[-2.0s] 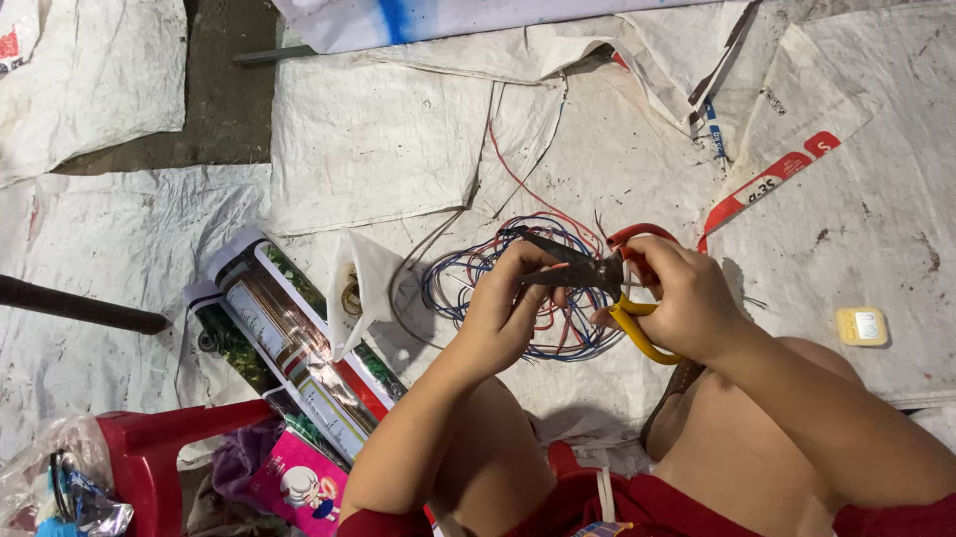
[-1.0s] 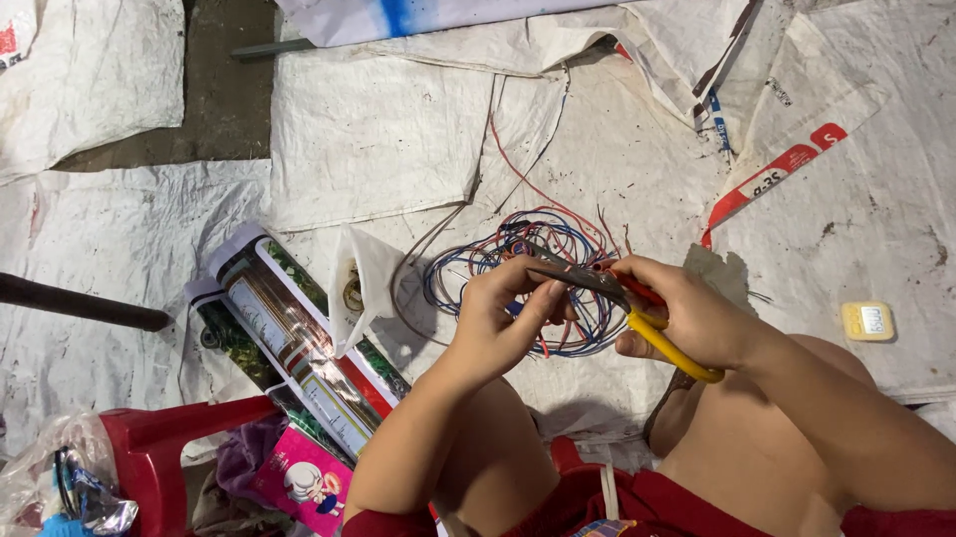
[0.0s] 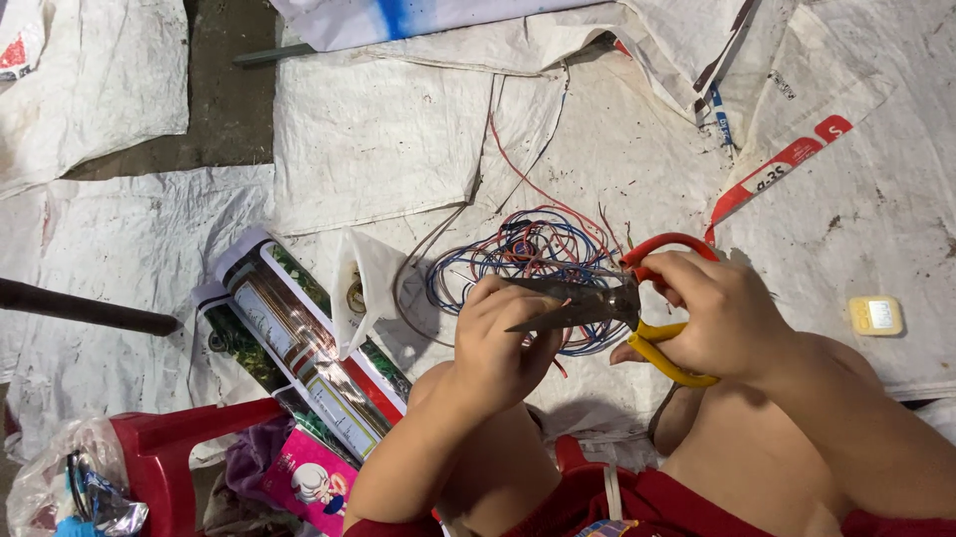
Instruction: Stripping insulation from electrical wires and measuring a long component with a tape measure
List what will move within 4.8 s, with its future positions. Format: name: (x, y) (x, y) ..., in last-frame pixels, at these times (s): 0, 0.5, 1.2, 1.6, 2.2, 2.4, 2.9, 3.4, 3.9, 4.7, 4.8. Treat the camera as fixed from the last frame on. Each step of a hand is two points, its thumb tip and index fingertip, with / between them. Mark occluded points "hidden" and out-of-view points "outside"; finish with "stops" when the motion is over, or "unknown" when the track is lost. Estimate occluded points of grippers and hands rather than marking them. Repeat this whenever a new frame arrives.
scissors with red and yellow handles: (621, 304) (621, 315) (620, 296) (619, 305) (624, 300) (629, 293) (626, 300) (625, 299) (625, 300) (623, 330) (622, 331)
left hand: (562, 306)/(556, 318) (571, 327)/(556, 319) (557, 309)/(563, 296) (561, 321)/(557, 311) (559, 305)/(564, 299) (549, 297)/(566, 290) (561, 320)/(562, 309) (564, 313)/(566, 292) (550, 305)/(568, 293) (598, 339)/(528, 339) (599, 338)/(527, 340)
right hand: (614, 346)/(639, 275) (606, 368)/(627, 279) (607, 339)/(640, 271) (604, 348)/(632, 271) (632, 337)/(642, 271) (626, 327)/(646, 262) (615, 363)/(641, 263) (619, 362)/(640, 266) (627, 360)/(620, 281) (618, 385)/(601, 334) (618, 383)/(600, 335)

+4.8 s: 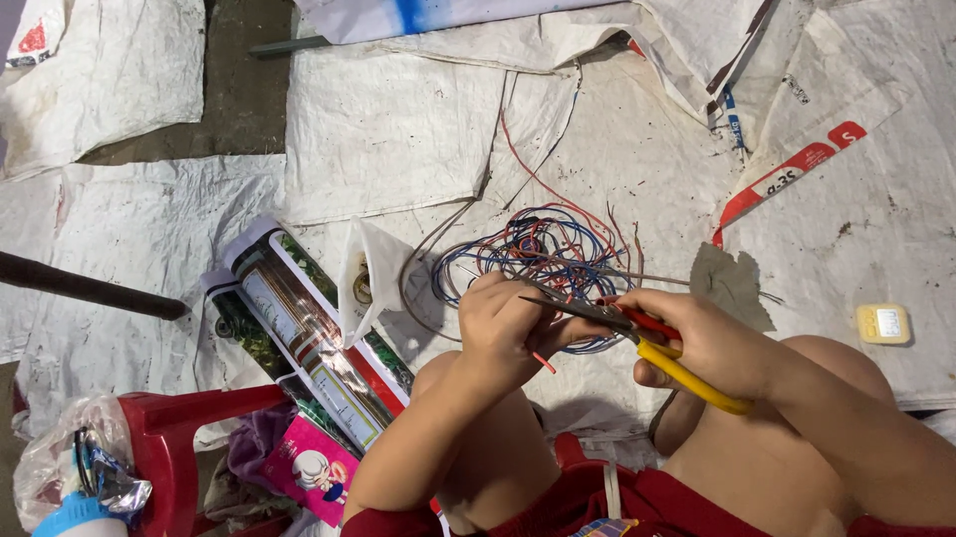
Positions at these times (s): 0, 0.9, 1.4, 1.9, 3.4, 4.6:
scissors with red and yellow handles: (627, 325) (622, 311) (626, 311) (628, 304) (633, 286) (634, 294)
left hand: (604, 328)/(533, 328) (595, 323)/(540, 305) (590, 316)/(535, 310) (588, 301)/(533, 314) (525, 253)/(522, 224) (550, 272)/(562, 264)
right hand: (621, 375)/(604, 328) (609, 369)/(618, 299) (617, 365)/(633, 299) (617, 364)/(631, 300) (614, 336)/(650, 276) (612, 349)/(647, 285)

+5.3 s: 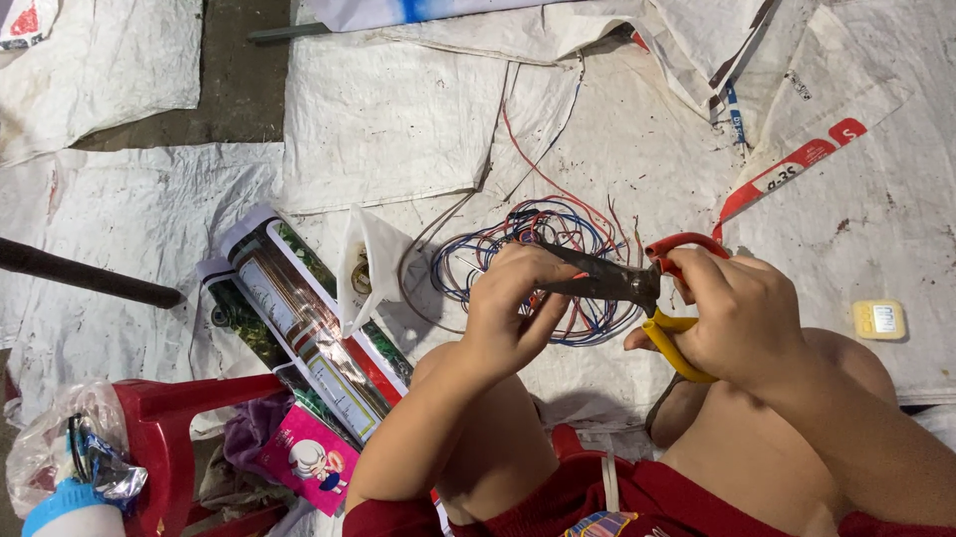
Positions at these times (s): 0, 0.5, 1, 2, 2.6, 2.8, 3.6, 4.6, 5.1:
scissors with red and yellow handles: (642, 288) (640, 287) (646, 286) (640, 289) (642, 283) (637, 287) (628, 308) stops
left hand: (569, 287)/(575, 279) (562, 280)/(571, 273) (567, 286)/(583, 279) (564, 282)/(572, 275) (557, 275)/(570, 267) (558, 283)/(569, 273) (559, 273)/(564, 273) (560, 277)/(563, 272) (519, 236)/(541, 241)
right hand: (621, 359)/(670, 260) (618, 356)/(659, 266) (619, 350)/(672, 265) (616, 354)/(662, 267) (619, 348)/(665, 257) (618, 359)/(652, 258) (612, 351)/(620, 306) stops

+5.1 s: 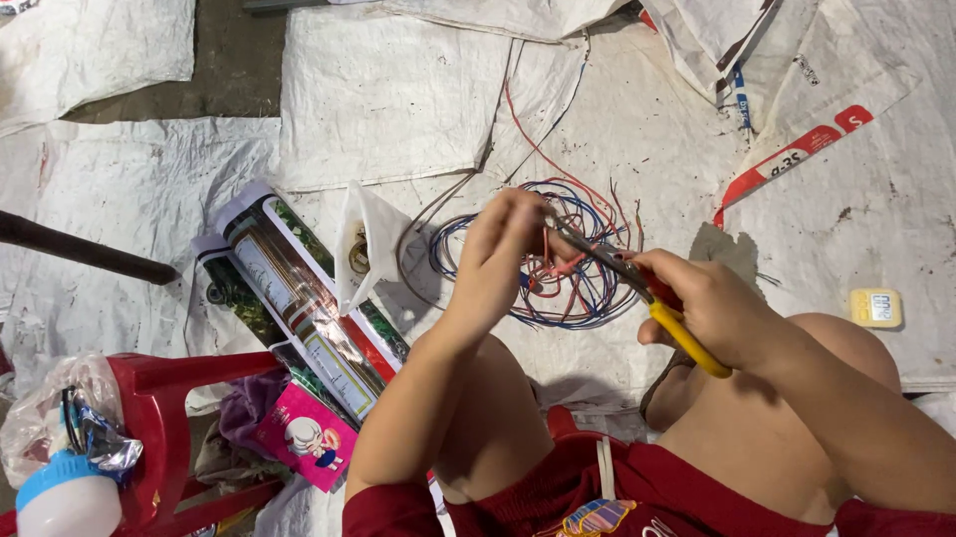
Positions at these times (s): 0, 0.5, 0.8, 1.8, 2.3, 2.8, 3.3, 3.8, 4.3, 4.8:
scissors with red and yellow handles: (639, 283) (644, 290) (644, 290) (637, 280) (640, 291) (641, 296) (639, 301) (635, 278) (637, 267) (643, 237)
left hand: (530, 204)/(552, 210) (591, 288)/(608, 290) (600, 290)/(606, 290) (583, 271)/(569, 285) (585, 279)/(579, 274) (616, 370)/(555, 300) (621, 300)/(545, 308) (592, 264)/(526, 277) (589, 257)/(522, 267) (581, 245)/(556, 246)
right hand: (628, 350)/(632, 278) (632, 350)/(635, 279) (642, 361)/(639, 279) (636, 339)/(637, 264) (647, 335)/(637, 281) (672, 334)/(638, 302) (641, 343)/(628, 294) (649, 306)/(636, 298) (629, 302)/(647, 299) (636, 248)/(636, 254)

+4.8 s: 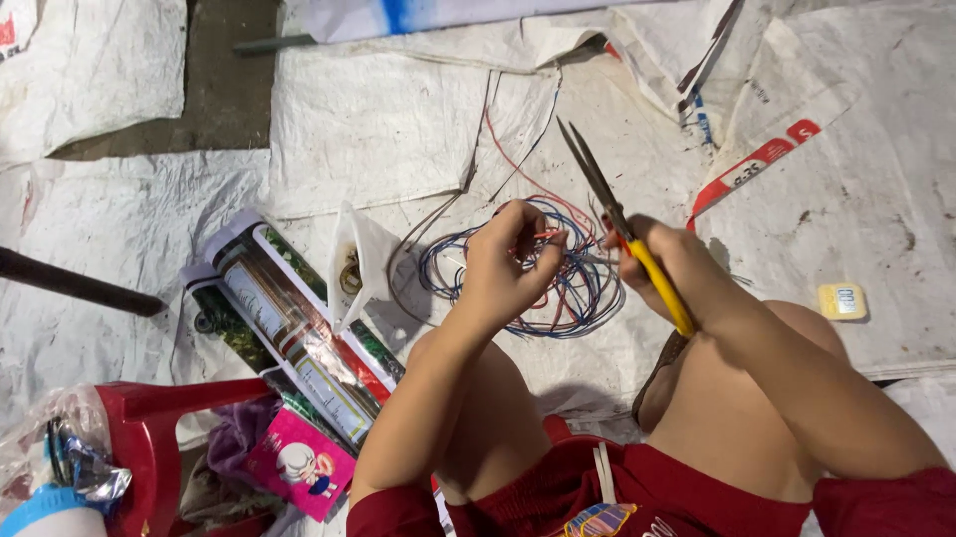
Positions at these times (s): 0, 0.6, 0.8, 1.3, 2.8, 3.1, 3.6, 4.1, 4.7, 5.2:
scissors with red and yellow handles: (621, 224) (590, 156) (565, 153) (648, 182) (592, 278) (606, 266) stops
tangled red and blue wires: (535, 265) (544, 264) (537, 266) (523, 265) (517, 267) stops
blue and orange screwdriver: hidden (501, 286) (501, 286) (501, 286) (501, 286) (501, 286) (498, 289) (500, 285) (512, 284) (596, 226)
left hand: (566, 238)/(544, 239) (545, 229)/(565, 204) (526, 237)/(539, 219) (454, 289)/(455, 264) (454, 264)/(461, 239) (421, 203)/(427, 196) (402, 235)/(407, 229) (445, 264)/(422, 244) (454, 265)/(438, 254) (474, 288)/(456, 267)
right hand: (617, 235)/(617, 245) (570, 229)/(597, 184) (543, 215)/(568, 177) (658, 196)/(664, 171) (604, 287)/(609, 302) (574, 261)/(579, 258) (526, 313)/(528, 297) (526, 303)/(531, 295) (535, 295)/(540, 287) (601, 231)/(610, 215)

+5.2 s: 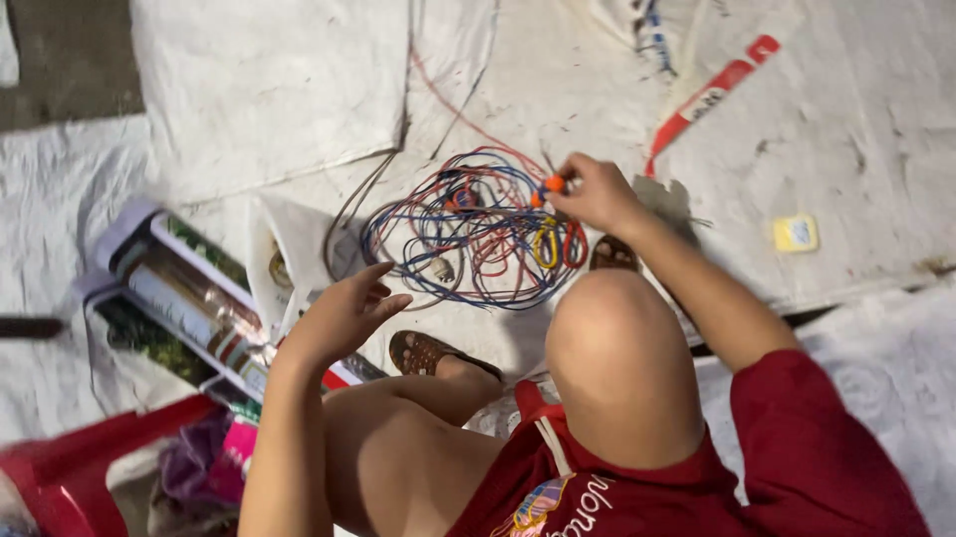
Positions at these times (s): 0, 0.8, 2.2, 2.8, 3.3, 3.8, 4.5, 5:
blue and orange screwdriver: (547, 189) (550, 177) (473, 263) (473, 263) (473, 263) (473, 263) hidden hidden
orange and black tape measure: (462, 200) (462, 200) hidden (446, 201) (441, 159) outside hidden hidden
left hand: (416, 301)/(393, 270) (407, 290)/(408, 283) (399, 331)/(409, 305) (392, 216)/(387, 208) (449, 232)/(389, 199) outside unknown
right hand: (552, 200)/(561, 180) (619, 143)/(605, 44) (446, 202)/(442, 198) (444, 198)/(439, 200) (452, 162)/(450, 169) unknown

